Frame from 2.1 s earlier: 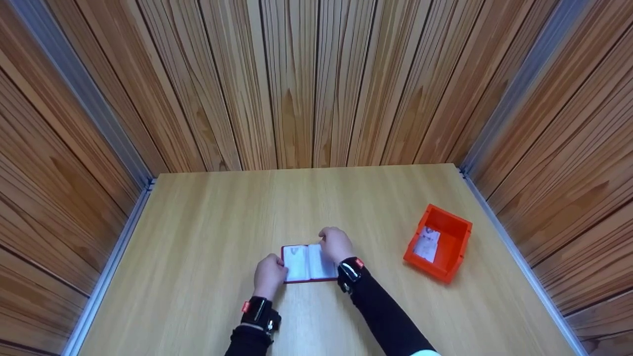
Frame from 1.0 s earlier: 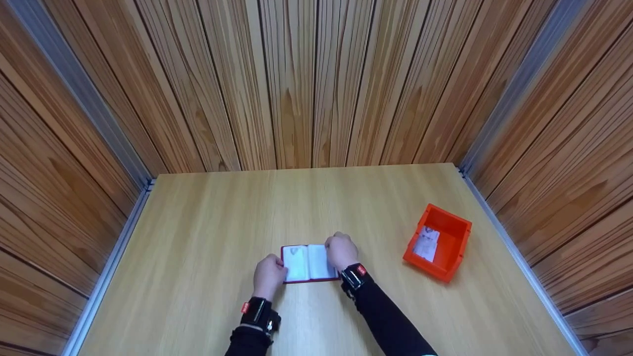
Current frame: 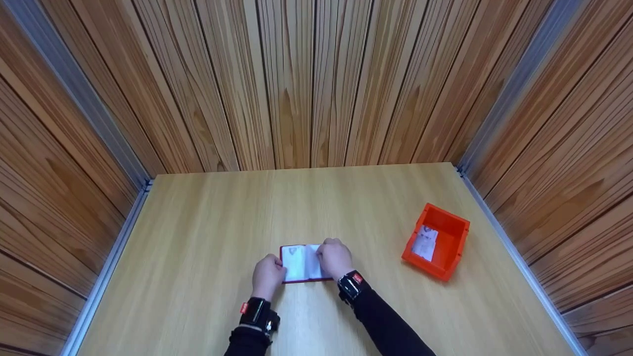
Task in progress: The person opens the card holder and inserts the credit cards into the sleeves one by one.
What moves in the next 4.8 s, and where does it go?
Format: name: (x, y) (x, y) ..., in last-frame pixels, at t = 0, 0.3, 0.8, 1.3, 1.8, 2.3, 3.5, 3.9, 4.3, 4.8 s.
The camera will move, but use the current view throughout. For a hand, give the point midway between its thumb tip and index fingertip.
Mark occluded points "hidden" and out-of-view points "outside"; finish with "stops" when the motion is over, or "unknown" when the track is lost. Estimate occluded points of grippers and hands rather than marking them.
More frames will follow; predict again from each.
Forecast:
left hand: (285, 269) (286, 268) (287, 265) (300, 262) (309, 270) (315, 268) (312, 267) (309, 265) (298, 263) (290, 265)
right hand: (323, 255) (322, 255) (322, 255) (323, 256) (323, 256) (323, 256) (329, 244) (334, 240) (334, 247) (335, 253)

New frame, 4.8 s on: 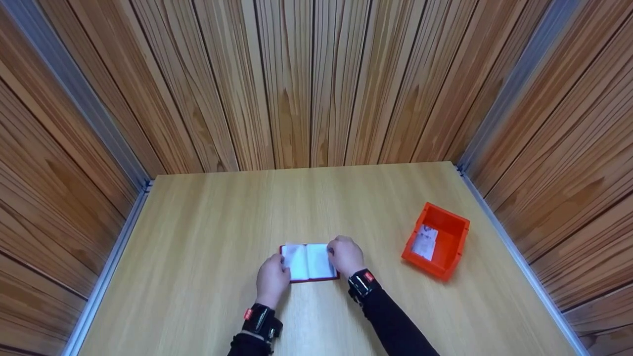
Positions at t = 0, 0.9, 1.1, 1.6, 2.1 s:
right hand: (334, 252) (334, 253) (334, 253) (336, 249) (368, 232)

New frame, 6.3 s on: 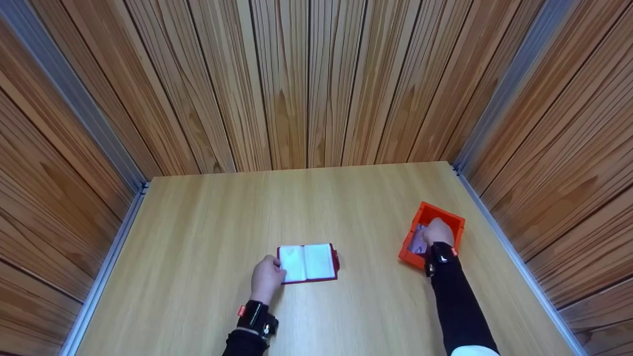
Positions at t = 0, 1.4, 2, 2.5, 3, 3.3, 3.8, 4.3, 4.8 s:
white patterned credit card: (419, 240) (407, 212) (371, 221) (347, 232) (324, 248) (315, 257) (311, 262) (309, 261) (304, 262)
right hand: (434, 232) (422, 200) (384, 208) (356, 220) (333, 234) (324, 242) (319, 249) stops

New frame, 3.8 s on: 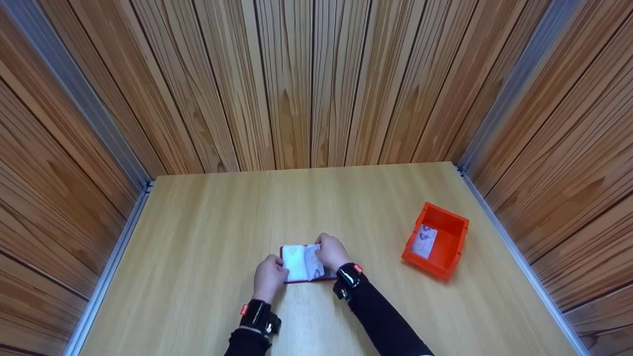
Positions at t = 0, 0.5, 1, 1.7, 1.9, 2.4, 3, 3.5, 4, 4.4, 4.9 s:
white patterned credit card: (314, 262) (312, 261) (307, 261) (296, 262) stops
right hand: (322, 249) (320, 249) (318, 249) (310, 250) (309, 250) (309, 250) (323, 239) (331, 242) (333, 246) (332, 249) (332, 252)

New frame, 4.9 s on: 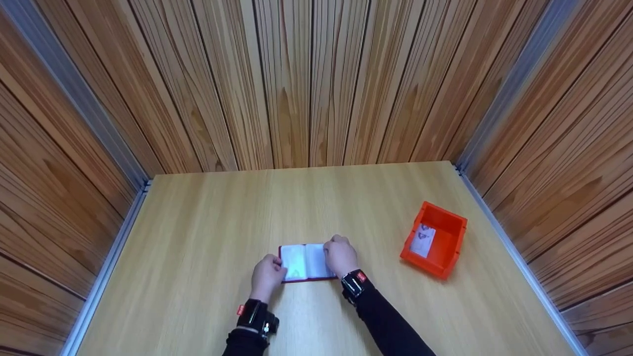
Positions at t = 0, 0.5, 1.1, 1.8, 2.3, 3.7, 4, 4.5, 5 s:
left hand: (287, 268) (286, 268) (286, 268) (287, 268) (290, 260) (304, 266) (303, 267) stops
right hand: (331, 251) (326, 253) (314, 257) (315, 257) (314, 257) (315, 258) (317, 256) (331, 242) (371, 229)

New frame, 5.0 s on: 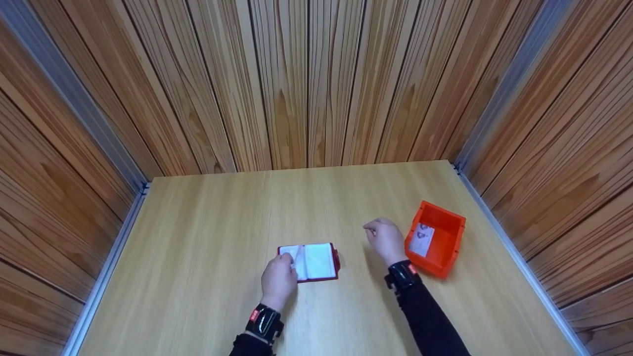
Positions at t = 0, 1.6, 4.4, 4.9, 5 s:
right hand: (369, 229) (429, 228) unknown

